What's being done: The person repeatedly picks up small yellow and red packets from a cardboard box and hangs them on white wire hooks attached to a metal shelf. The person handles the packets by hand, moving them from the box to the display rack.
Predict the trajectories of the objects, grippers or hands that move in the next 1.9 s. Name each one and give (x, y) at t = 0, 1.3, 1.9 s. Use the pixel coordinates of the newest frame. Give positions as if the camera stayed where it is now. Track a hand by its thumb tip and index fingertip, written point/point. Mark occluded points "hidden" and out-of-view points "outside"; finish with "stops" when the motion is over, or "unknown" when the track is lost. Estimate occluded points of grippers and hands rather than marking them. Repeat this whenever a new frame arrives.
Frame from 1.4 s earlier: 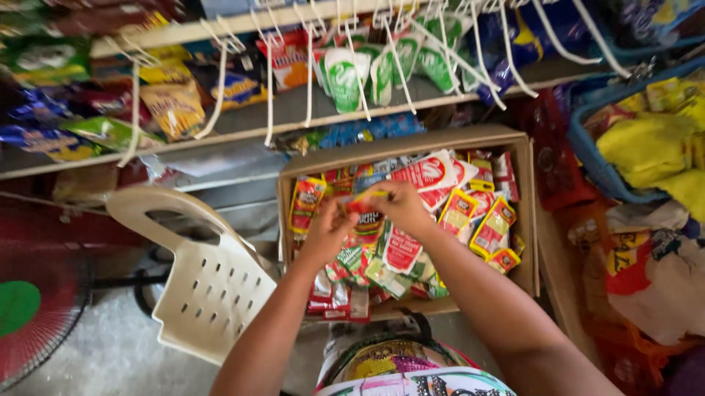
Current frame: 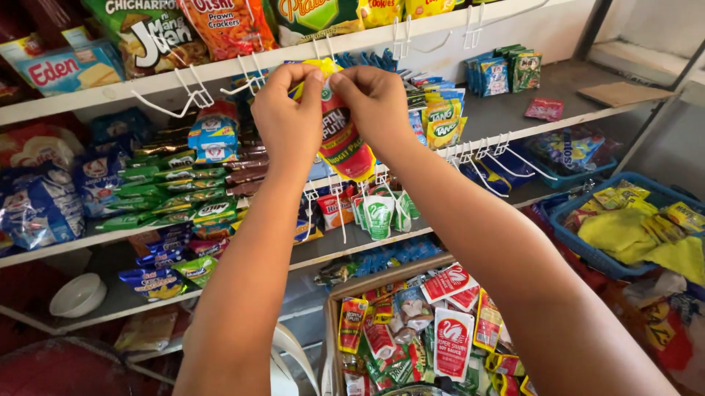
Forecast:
yellow and red Datu Puti packet: (339, 123) (319, 111) (353, 116)
left hand: (318, 72)/(313, 74) (353, 131)/(338, 91) (380, 175)/(375, 143)
right hand: (336, 76)/(331, 87) (337, 79)/(354, 88) (396, 153)/(396, 144)

